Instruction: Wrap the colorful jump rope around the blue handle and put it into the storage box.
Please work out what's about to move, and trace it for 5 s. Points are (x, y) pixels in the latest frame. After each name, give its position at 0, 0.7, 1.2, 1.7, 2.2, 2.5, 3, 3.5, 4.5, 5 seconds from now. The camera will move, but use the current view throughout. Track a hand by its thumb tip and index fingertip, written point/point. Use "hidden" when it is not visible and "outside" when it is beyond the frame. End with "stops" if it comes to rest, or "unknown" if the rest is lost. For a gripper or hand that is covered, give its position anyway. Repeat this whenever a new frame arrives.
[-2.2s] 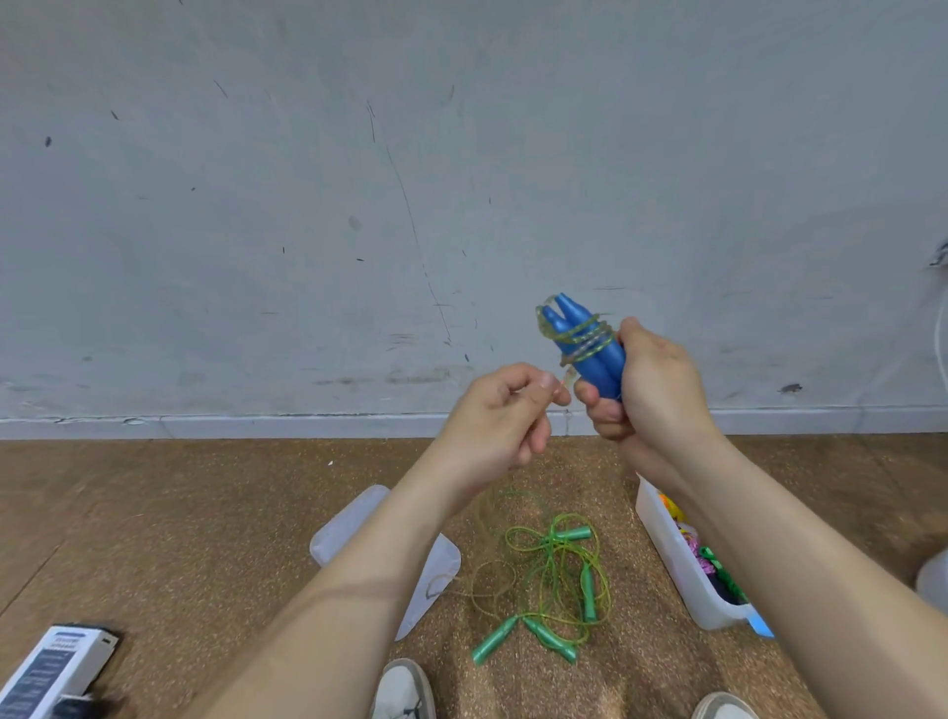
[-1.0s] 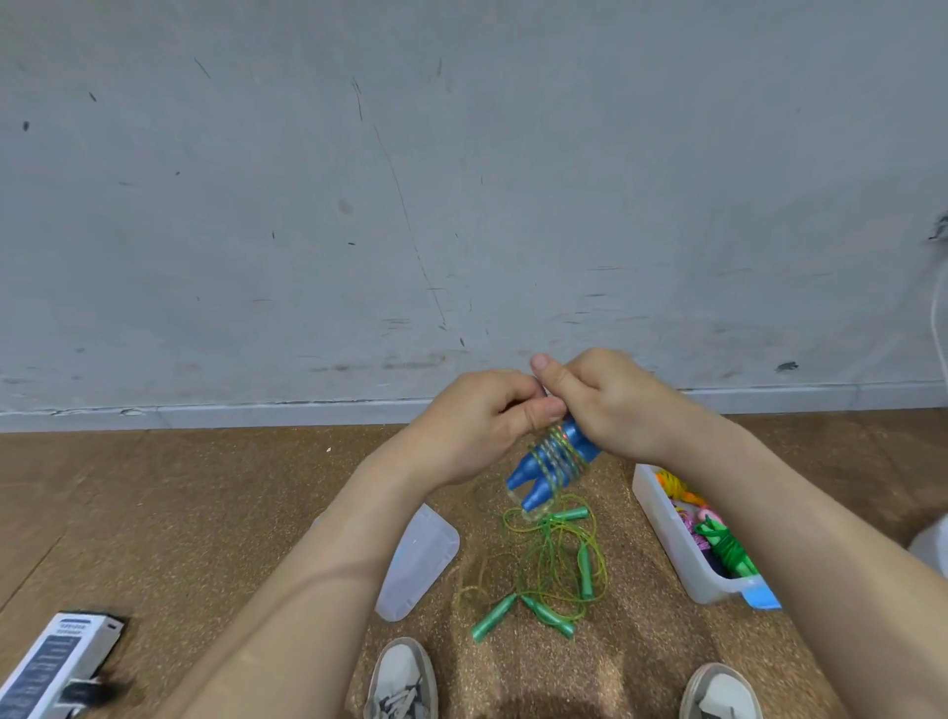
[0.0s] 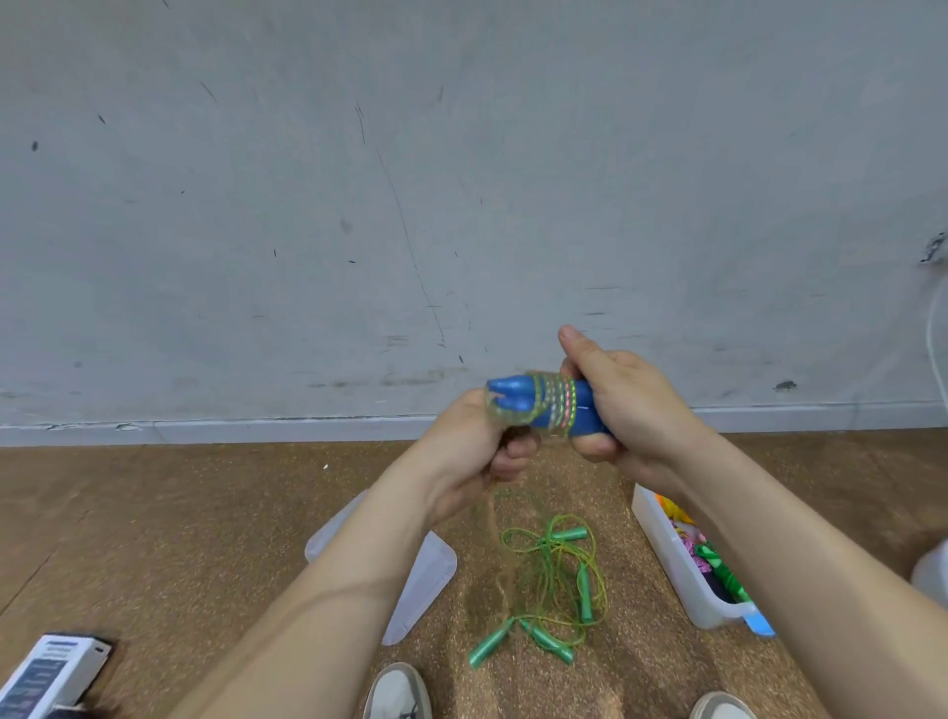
colorful jump rope with blue handles: (551, 403) (571, 412) (549, 474) (541, 406) (571, 389) (564, 408) (531, 458) (548, 421) (549, 437) (524, 469)
left hand: (538, 398)/(541, 422) (566, 425)/(559, 424) (558, 433)/(520, 466) (542, 358)/(540, 416) (571, 416)/(589, 446) (580, 455)/(566, 458) (544, 415)/(530, 421) (544, 370)/(542, 407) (563, 424)/(543, 407) (531, 463)/(518, 433)
right hand: (560, 328)/(579, 383) (564, 340)/(588, 374) (515, 369)/(555, 431) (558, 334)/(575, 377) (623, 322)/(622, 354) (586, 344)/(599, 362) (533, 353)/(542, 420) (562, 326)/(558, 385) (529, 357)/(561, 381) (507, 382)/(537, 420)

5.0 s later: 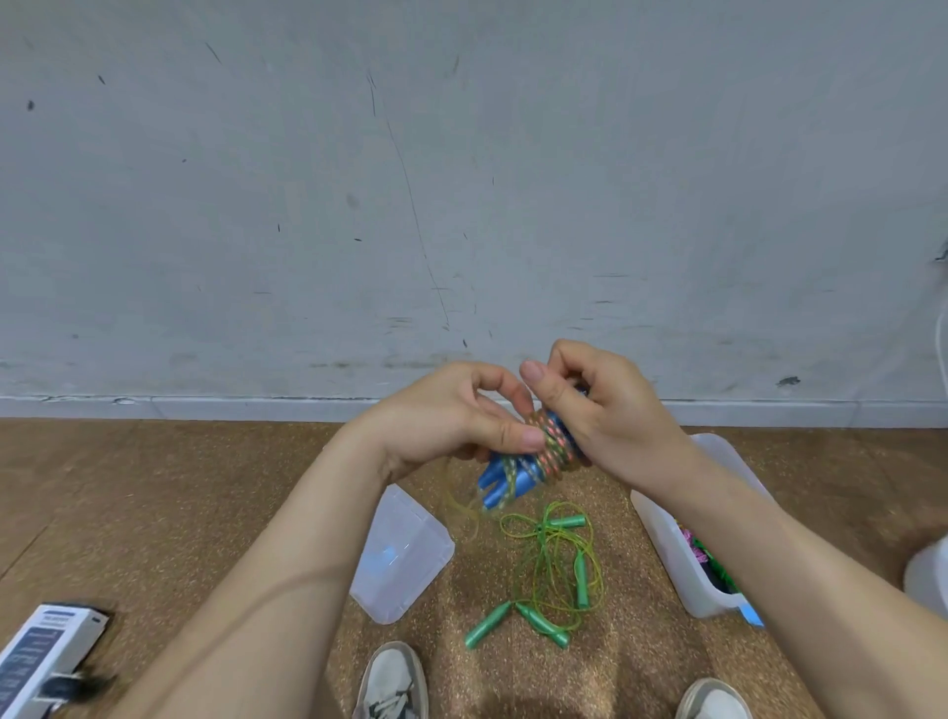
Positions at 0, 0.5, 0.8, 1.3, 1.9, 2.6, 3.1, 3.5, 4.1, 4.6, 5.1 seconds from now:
colorful jump rope with blue handles: (539, 452) (568, 390) (577, 358) (575, 386) (571, 415) (567, 365) (573, 357) (579, 361) (551, 425) (558, 435) (584, 423)
left hand: (548, 447)/(532, 416) (548, 355)/(549, 367) (551, 383)/(562, 404) (555, 399)/(545, 399) (557, 380)/(535, 415) (534, 339)/(541, 368) (543, 412)/(552, 404) (547, 391)/(525, 412) (548, 418)/(535, 405) (560, 423)/(560, 415) (515, 382)/(517, 385)
right hand: (524, 363)/(554, 403) (575, 330)/(569, 363) (612, 326)/(604, 355) (570, 348)/(593, 361) (582, 374)/(594, 382) (565, 351)/(576, 359) (603, 329)/(603, 344) (586, 335)/(587, 327) (563, 425)/(542, 403) (528, 466)/(548, 448) (573, 457)/(563, 430)

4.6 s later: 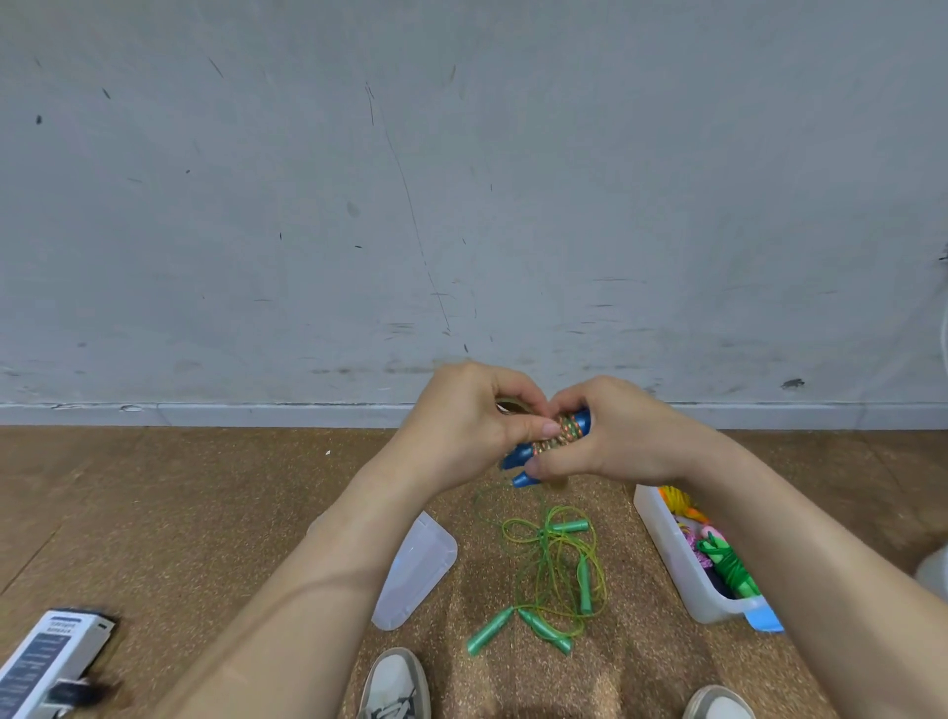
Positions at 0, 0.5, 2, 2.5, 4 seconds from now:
colorful jump rope with blue handles: (552, 440) (578, 429) (586, 383) (573, 383) (609, 367)
left hand: (554, 428)/(554, 420) (508, 388)/(511, 391) (529, 372)/(543, 366) (543, 383)/(535, 384) (570, 405)/(583, 331)
right hand: (523, 472)/(544, 453) (567, 462)/(557, 435) (602, 383)/(557, 372) (555, 365)/(541, 355) (605, 309)/(570, 343)

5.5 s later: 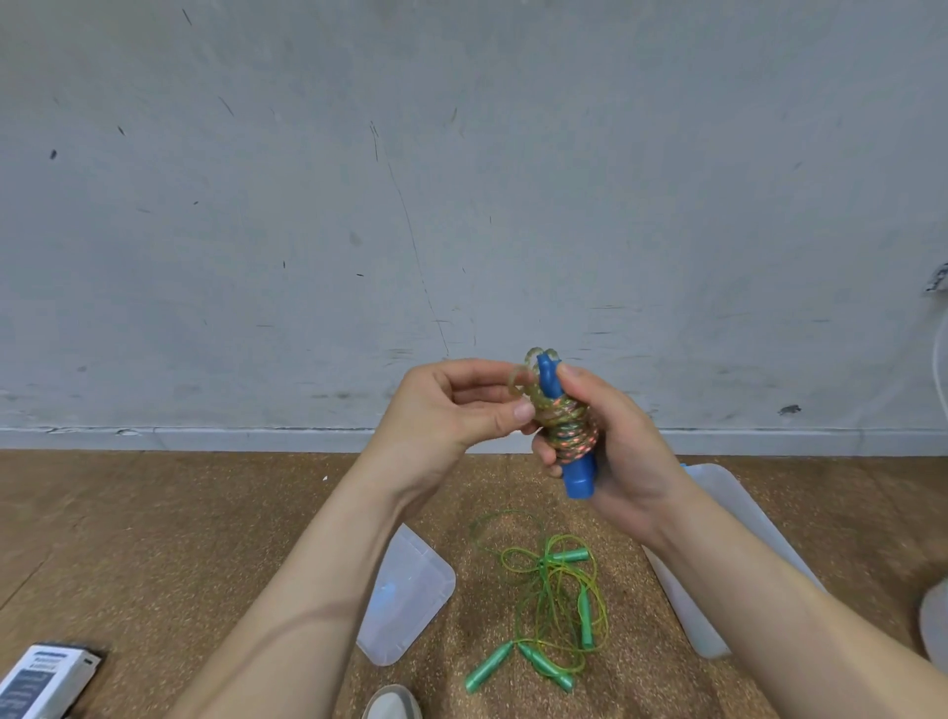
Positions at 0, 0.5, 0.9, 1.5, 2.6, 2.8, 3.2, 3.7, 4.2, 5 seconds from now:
colorful jump rope with blue handles: (564, 422) (563, 422) (545, 421) (530, 437) (536, 407) (536, 404) (550, 403) (549, 412) (558, 424) (532, 443)
left hand: (537, 413)/(535, 382) (539, 380)/(546, 371) (515, 368)/(504, 394) (494, 384)/(496, 409) (495, 387)/(501, 359) (490, 390)/(485, 362) (508, 393)/(475, 334) (527, 396)/(521, 402) (549, 409)/(543, 435) (525, 403)/(501, 444)
right hand: (552, 372)/(517, 381) (555, 368)/(528, 393) (540, 375)/(504, 383) (521, 396)/(501, 404) (499, 411)/(533, 387) (494, 415)/(526, 373) (509, 412)/(530, 375) (516, 419)/(535, 383) (528, 438)/(559, 413) (519, 472)/(528, 402)

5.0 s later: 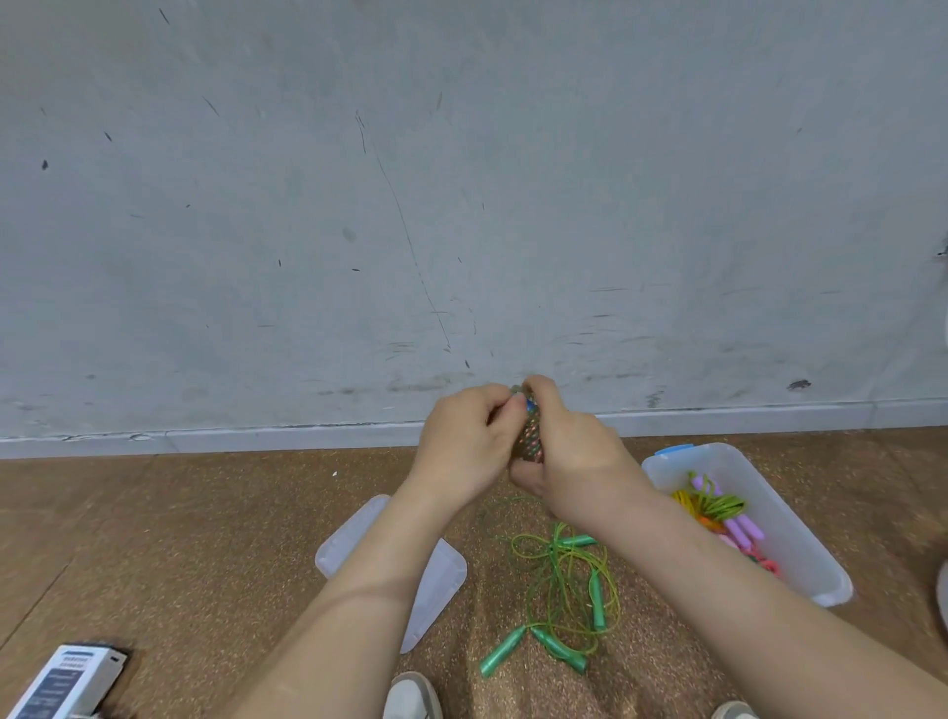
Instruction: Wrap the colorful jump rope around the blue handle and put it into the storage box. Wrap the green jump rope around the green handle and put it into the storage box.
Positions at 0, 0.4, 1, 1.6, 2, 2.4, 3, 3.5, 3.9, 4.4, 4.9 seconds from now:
colorful jump rope with blue handles: (529, 430) (547, 428) (604, 430) (755, 483) (730, 526) (689, 520) (696, 525) stops
green jump rope with green handles: (558, 578) (558, 578) (558, 578) (558, 578) (558, 578) (558, 578) (552, 571) (553, 561) (565, 533) (511, 383) (475, 357)
yellow-green jump rope with green handles: (564, 603) (564, 603) (564, 603) (564, 603) (564, 603) (564, 603) (564, 603) (568, 579) (576, 557) (481, 512) (399, 571)
left hand: (519, 390)/(496, 432) (543, 396)/(524, 426) (585, 401)/(561, 427) (744, 456)/(737, 464) (717, 526)/(722, 518) (671, 519)/(678, 503) (590, 648)/(584, 613) (582, 592)/(590, 597) (568, 453)/(579, 459) (428, 339)/(449, 335) (283, 386)/(312, 353)
right hand: (517, 459)/(523, 388) (516, 451)/(521, 413) (611, 408)/(620, 412) (782, 484)/(787, 455) (770, 536)/(757, 516) (728, 519)/(713, 496) (609, 604)/(604, 576) (584, 595)/(577, 590) (573, 479)/(555, 478) (542, 423)/(561, 438) (591, 364)/(589, 355)

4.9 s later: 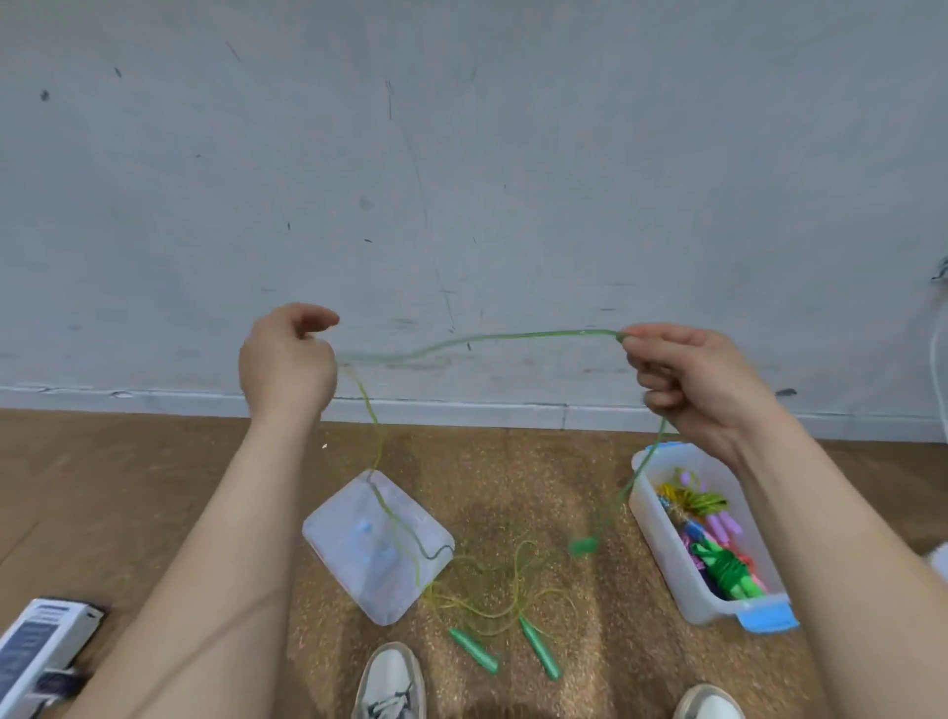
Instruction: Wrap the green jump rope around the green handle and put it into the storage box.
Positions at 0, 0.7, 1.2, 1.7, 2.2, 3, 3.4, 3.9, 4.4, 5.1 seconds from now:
green jump rope with green handles: (496, 336) (507, 285) (466, 348) (579, 360) (468, 402) (599, 424) (561, 442) (606, 359) (582, 429) (535, 425)
yellow-green jump rope with green handles: (407, 541) (502, 615) stops
left hand: (307, 349)/(338, 317) (464, 331)/(462, 345) (339, 220)/(375, 224) (562, 467)/(589, 475) (338, 258)/(347, 264) (595, 504)/(575, 536) (485, 306)/(508, 331) (564, 417)/(570, 413) (549, 354)/(570, 372) (411, 300)/(434, 291)
right hand: (620, 352)/(620, 342) (569, 393)/(553, 381) (535, 487)/(549, 512) (611, 310)/(581, 339) (523, 543)/(525, 566) (664, 303)/(631, 299) (548, 439)/(506, 465) (602, 341)/(597, 359) (578, 384)/(545, 406) (548, 441)/(509, 453)

